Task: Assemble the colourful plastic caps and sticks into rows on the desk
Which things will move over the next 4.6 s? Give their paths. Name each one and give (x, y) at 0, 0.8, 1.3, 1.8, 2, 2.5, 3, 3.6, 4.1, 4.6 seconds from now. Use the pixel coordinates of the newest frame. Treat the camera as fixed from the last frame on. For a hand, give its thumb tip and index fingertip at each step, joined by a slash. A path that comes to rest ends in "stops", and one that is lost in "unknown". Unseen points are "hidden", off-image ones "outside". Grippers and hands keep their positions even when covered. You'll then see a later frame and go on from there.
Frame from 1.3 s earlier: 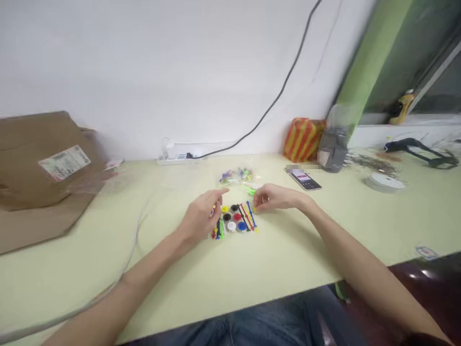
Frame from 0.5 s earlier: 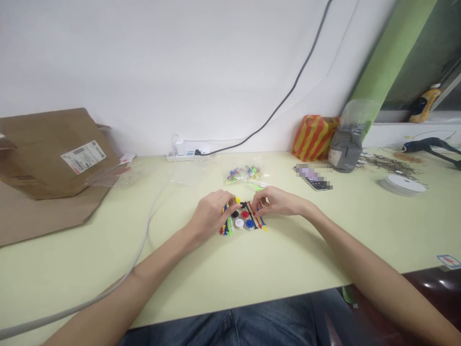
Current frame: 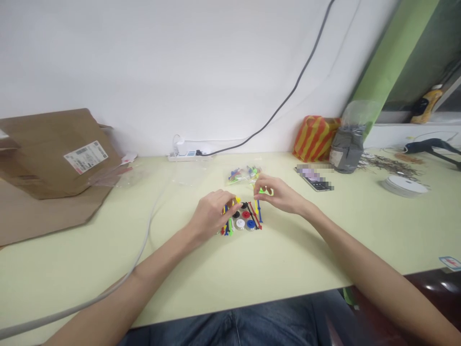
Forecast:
yellow plastic arrow stick: (259, 208) (239, 199) (240, 203) (254, 183) (256, 184) (256, 186) hidden hidden hidden hidden
black plastic cap: (244, 206) (244, 206) (244, 206) (244, 206) (244, 206) (244, 206) (244, 206) (242, 202) (236, 198) (236, 199)
left hand: (240, 205)/(235, 205) (242, 208)/(238, 209) (243, 212)/(239, 213) (233, 200)/(237, 189) (229, 199)/(237, 190) (229, 200)/(237, 190) (230, 202)/(238, 197) (231, 202)/(238, 203) (238, 204)/(236, 202) (238, 205)/(238, 204)
right hand: (254, 197)/(257, 199) (242, 196)/(246, 197) (243, 198)/(245, 204) (255, 183)/(256, 186) (258, 185)/(260, 187) (257, 187)/(258, 189) (254, 201)/(254, 202) (242, 202)/(241, 203) (242, 203)/(241, 201) (250, 215)/(251, 216)

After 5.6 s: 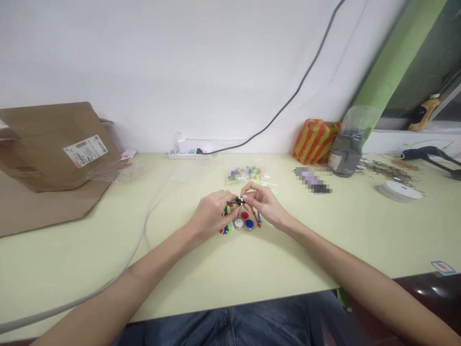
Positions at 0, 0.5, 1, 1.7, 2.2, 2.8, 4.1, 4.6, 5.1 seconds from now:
black plastic cap: (238, 201) (239, 202) (239, 203) (242, 202) (233, 198) (237, 201) hidden hidden (263, 197)
red plastic cap: (245, 215) (245, 215) (245, 215) (245, 215) (245, 215) (245, 215) (246, 213) (246, 213) (243, 196)
right hand: (241, 196)/(244, 199) (241, 197)/(245, 200) (240, 199)/(246, 209) (242, 195)/(247, 199) (253, 199)/(260, 206) (241, 202)/(243, 203) (243, 213)/(244, 216) (244, 213)/(246, 214) (243, 194)/(244, 198)

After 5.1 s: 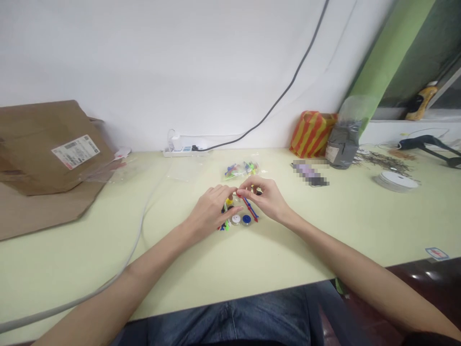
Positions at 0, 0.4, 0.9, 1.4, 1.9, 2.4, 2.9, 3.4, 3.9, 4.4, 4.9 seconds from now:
red plastic arrow stick: (251, 210) (252, 211) (249, 205) (242, 208) (240, 214) (241, 208) (244, 206) (240, 236) (239, 236) (235, 194) (232, 189)
left hand: (243, 208)/(239, 196) (235, 201)/(235, 198) (232, 198)/(235, 194) (233, 200)/(233, 200) (233, 201)/(231, 202) (234, 201)/(232, 200) (235, 202)/(234, 202) stops
right hand: (238, 190)/(240, 194) (244, 203)/(243, 201) (247, 193)/(248, 197) (249, 192)/(247, 195) (247, 215)/(247, 214) (250, 207)/(250, 210) (239, 194)/(242, 195) (243, 230)/(240, 227) (241, 228)/(240, 233) (244, 197)/(246, 197) (236, 195)/(239, 190)

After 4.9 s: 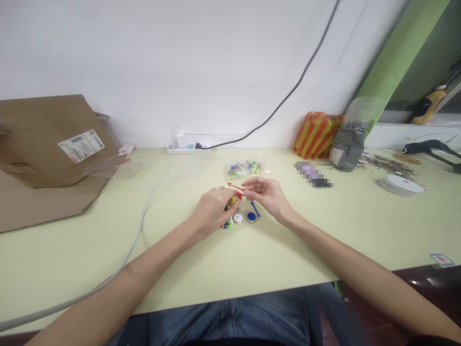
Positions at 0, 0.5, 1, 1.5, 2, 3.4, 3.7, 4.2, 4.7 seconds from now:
red plastic cap: (239, 195) (239, 194) (238, 191) (244, 192) (239, 191) (258, 193) stops
red plastic arrow stick: (237, 187) (239, 191) (236, 187) (243, 189) (241, 190) (254, 190) (253, 189) (253, 189) hidden
blue plastic cap: (251, 216) (251, 216) (251, 216) (251, 216) (251, 216) (251, 216) (251, 216) (249, 206) (230, 194)
blue plastic arrow stick: (255, 208) (255, 208) (255, 208) (255, 208) (255, 208) (255, 208) (255, 204) (251, 197) (246, 194)
left hand: (240, 202)/(239, 202) (240, 201)/(239, 201) (243, 195)/(242, 208) (247, 199)/(241, 217) (244, 200)/(240, 207) (233, 203)/(238, 203) (247, 216)/(251, 211) (249, 210)/(253, 207) (235, 196)/(239, 186)
right hand: (241, 193)/(243, 189) (241, 192)/(242, 193) (242, 199)/(240, 190) (244, 196)/(244, 194) (244, 204)/(237, 178) (258, 193)/(258, 195) (253, 198)/(251, 203) (252, 196)/(252, 200) (245, 189)/(248, 192)

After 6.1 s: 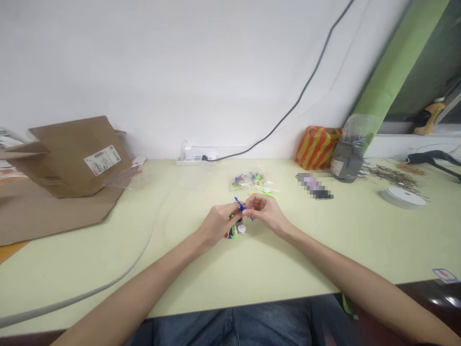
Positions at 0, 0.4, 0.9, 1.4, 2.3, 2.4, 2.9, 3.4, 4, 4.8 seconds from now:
blue plastic cap: (242, 208) (242, 208) (242, 207) (241, 205) (239, 205) (240, 205) (239, 207) (259, 200) hidden hidden
blue plastic arrow stick: (241, 206) (243, 205) (241, 205) (241, 206) (237, 208) (238, 207) (241, 210) (256, 200) (255, 207) hidden
left hand: (243, 213)/(244, 215) (246, 213)/(248, 212) (248, 213)/(245, 210) (248, 210)/(244, 207) (250, 211)/(241, 209) (250, 210)/(241, 208) (241, 210)/(239, 203) (233, 204)/(237, 200) (230, 207)/(236, 210) (226, 203)/(235, 205)
right hand: (241, 213)/(246, 209) (244, 210)/(247, 207) (244, 207)/(247, 207) (245, 213)/(245, 208) (247, 210)/(240, 206) (247, 209)/(240, 205) (244, 214)/(238, 207) (257, 200)/(259, 201) (254, 207)/(254, 205) (244, 211)/(234, 209)

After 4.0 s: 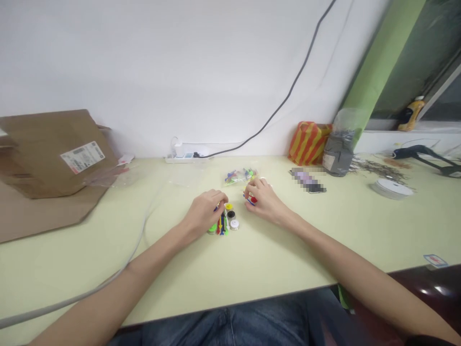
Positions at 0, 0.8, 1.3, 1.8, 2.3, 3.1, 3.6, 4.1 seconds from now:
yellow plastic cap: (229, 207) (230, 207) (237, 196) (228, 199) (232, 202) (234, 208) stops
empty clear plastic bag: (186, 176) (186, 176) (186, 176) (186, 176) (186, 176) (188, 173) (231, 174) (226, 187)
left hand: (222, 203)/(228, 206) (218, 198)/(227, 201) (236, 210)/(237, 198) (228, 204)/(226, 201) (235, 208)/(234, 202) (199, 183)/(205, 173) (215, 192)/(231, 179) (207, 179)/(205, 174)
right hand: (248, 202)/(247, 201) (238, 207)/(227, 205) (238, 197)/(237, 198) (241, 196)/(237, 196) (235, 202)/(235, 203) (248, 191)/(241, 192) (276, 171)/(282, 153) (258, 182)/(259, 166)

